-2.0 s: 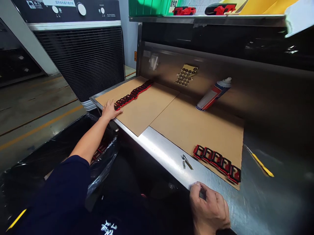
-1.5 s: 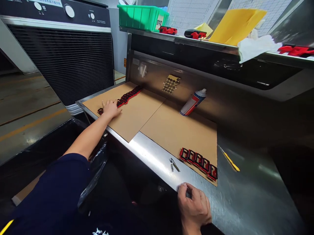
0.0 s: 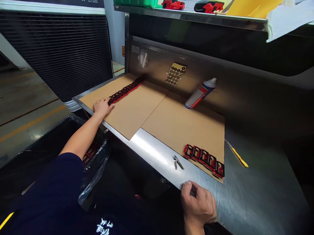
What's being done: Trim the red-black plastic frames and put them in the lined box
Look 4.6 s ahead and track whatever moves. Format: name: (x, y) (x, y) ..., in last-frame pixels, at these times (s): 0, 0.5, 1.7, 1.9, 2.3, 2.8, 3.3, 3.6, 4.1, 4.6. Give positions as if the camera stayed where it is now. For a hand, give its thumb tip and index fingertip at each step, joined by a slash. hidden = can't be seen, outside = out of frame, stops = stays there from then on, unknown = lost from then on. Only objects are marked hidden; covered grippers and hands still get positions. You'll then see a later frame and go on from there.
red-black plastic frame: (220, 170) (220, 170) (237, 183) (174, 190) (158, 199) (155, 207) (155, 212) (155, 215) (152, 212) (155, 213)
red-black plastic frame: (212, 163) (212, 163) (228, 177) (166, 187) (149, 194) (146, 201) (140, 202) (137, 215) (139, 211) (140, 215)
left hand: (115, 104)/(110, 98) (116, 101)/(109, 95) (161, 160)/(161, 156) (175, 195)/(169, 173) (157, 190)/(160, 183) (154, 197)/(159, 195) (149, 188)/(147, 197) (150, 203)/(151, 202) (153, 223)/(153, 209) (152, 232)/(152, 202)
right hand: (193, 183)/(191, 183) (193, 183)/(190, 183) (216, 181)/(218, 180) (170, 205)/(169, 198) (153, 213)/(169, 193) (146, 218)/(158, 189) (149, 225)/(157, 192) (148, 225)/(157, 194) (147, 229)/(157, 194) (155, 215)/(154, 226)

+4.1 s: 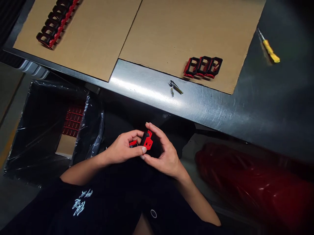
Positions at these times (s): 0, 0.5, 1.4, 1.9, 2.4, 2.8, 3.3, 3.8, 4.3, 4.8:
red-black plastic frame: (147, 141) (150, 141) (150, 147) (148, 142) (144, 142) (142, 143) stops
left hand: (147, 148)/(149, 138) (148, 154)/(148, 134) (143, 150)/(153, 137) (138, 148)/(146, 126) (146, 159)/(144, 126) (147, 157)/(144, 130) (146, 161)/(145, 133) (145, 157)/(147, 128) (143, 154)/(147, 127) (141, 155)/(147, 127)
right hand: (144, 153)/(149, 126) (148, 142)/(149, 150) (155, 150)/(150, 155) (146, 155)/(145, 155) (143, 152)/(142, 154) (149, 152)/(148, 147) (149, 152)/(144, 150) (154, 149)/(149, 146) (148, 152)/(144, 149) (147, 151)/(143, 151)

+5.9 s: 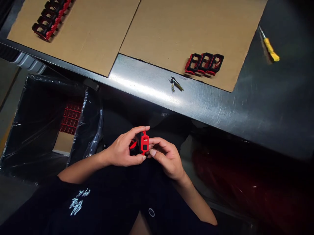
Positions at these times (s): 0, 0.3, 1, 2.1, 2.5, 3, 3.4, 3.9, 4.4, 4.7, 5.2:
red-black plastic frame: (144, 143) (145, 144) (144, 146) (147, 142) (146, 141) (144, 141) (144, 141) (145, 142) (149, 145) (150, 148) (150, 149)
metal nail clipper: (176, 84) (176, 84) (176, 84) (176, 84) (176, 84) (176, 84) (176, 84) (183, 91) (159, 154) (161, 158) (162, 158)
left hand: (143, 155)/(148, 127) (143, 153)/(149, 128) (140, 152)/(149, 129) (146, 154)/(147, 127) (147, 151)/(146, 124) (142, 149)/(146, 124) (140, 150)/(145, 126) (143, 153)/(146, 125) (146, 154)/(154, 129) (146, 157)/(155, 131) (146, 158)/(155, 132)
right hand: (149, 149)/(146, 143) (150, 150)/(146, 144) (148, 148)/(146, 144) (148, 146)/(143, 147) (147, 145)/(142, 145) (154, 138)/(147, 137) (180, 93)/(194, 81) (179, 95)/(182, 92) (156, 162)/(157, 161) (155, 164)/(156, 163) (154, 164)/(155, 162)

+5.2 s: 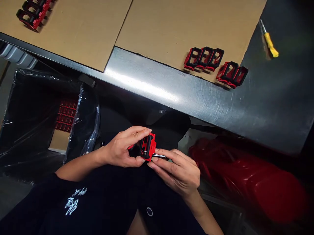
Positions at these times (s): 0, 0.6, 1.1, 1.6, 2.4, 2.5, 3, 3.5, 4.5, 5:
red-black plastic frame: (148, 147) (145, 147) (135, 141) (137, 145) (142, 151) (142, 151) (141, 152) (141, 153) (140, 155) (141, 156)
red-black plastic frame: (132, 149) (131, 149) (123, 143) (124, 149) hidden hidden hidden hidden hidden hidden
metal nail clipper: (159, 156) (156, 158) (174, 96) (176, 83) stops
left hand: (143, 156)/(153, 130) (144, 158)/(152, 130) (139, 156)/(134, 130) (141, 156)/(135, 139) (142, 159)/(141, 152) (142, 159)/(141, 152) (140, 158)/(140, 153) (140, 158)/(139, 153) (142, 162)/(140, 153) (142, 166)/(141, 153)
right hand: (151, 162)/(152, 160) (150, 161)/(147, 161) (170, 102)/(177, 101) (148, 143)/(144, 138) (145, 148)/(140, 152) (143, 148)/(141, 152) (142, 149)/(140, 153) (142, 150)/(140, 154) (144, 152)/(138, 156) (141, 151)/(143, 159)

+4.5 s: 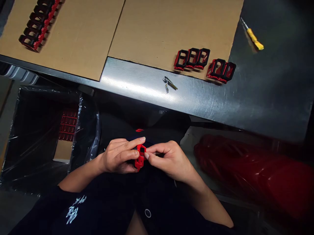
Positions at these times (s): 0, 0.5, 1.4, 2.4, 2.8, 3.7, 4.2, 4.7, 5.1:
red-black plastic frame: (140, 157) (141, 158) (137, 150) (134, 144) (133, 141) (95, 155) (61, 154) (60, 152) (52, 153)
red-black plastic frame: hidden hidden (125, 150) (124, 146) (124, 143) hidden hidden hidden (119, 131)
left hand: (143, 163)/(139, 155) (143, 168)/(140, 154) (142, 167)/(133, 142) (139, 161)/(132, 129) (140, 156)/(131, 127) (103, 159)/(108, 145) (66, 145)/(65, 146) (60, 136)/(62, 136) (118, 116)/(121, 118)
right hand: (144, 154)/(138, 158) (141, 153)/(143, 161) (143, 158)/(138, 161) (138, 155)/(139, 149) (137, 156)/(138, 144) (113, 153)/(107, 147) (126, 134)/(131, 130) (125, 135)/(128, 133) (117, 143)/(121, 137)

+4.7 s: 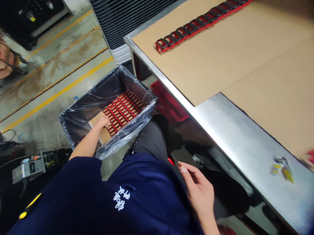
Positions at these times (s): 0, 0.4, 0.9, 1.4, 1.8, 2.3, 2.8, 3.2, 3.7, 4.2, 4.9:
red-black plastic frame: (109, 127) (128, 137) hidden hidden hidden hidden hidden hidden hidden hidden hidden
red-black plastic frame: hidden (193, 167) (233, 206) (223, 205) (214, 203) (217, 208) (228, 223) (221, 215) (216, 213) (213, 213) (231, 234)
left hand: (116, 113)/(115, 114) (212, 159)/(201, 155) (219, 202)/(254, 197) (215, 216)/(253, 207) (220, 182)/(225, 191) (196, 224)/(240, 196) outside/(265, 220) (205, 219)/(259, 216) (200, 213)/(257, 218) (197, 211)/(252, 217) outside/(273, 231)
right hand: (180, 166)/(178, 163) (183, 176)/(185, 171) (217, 211)/(221, 212) (204, 208)/(206, 212) (196, 208)/(203, 214) (207, 223)/(206, 219) (237, 234)/outside (231, 229)/(215, 217) (224, 221)/(210, 216) (220, 223)/(208, 216) (252, 215)/(243, 204)

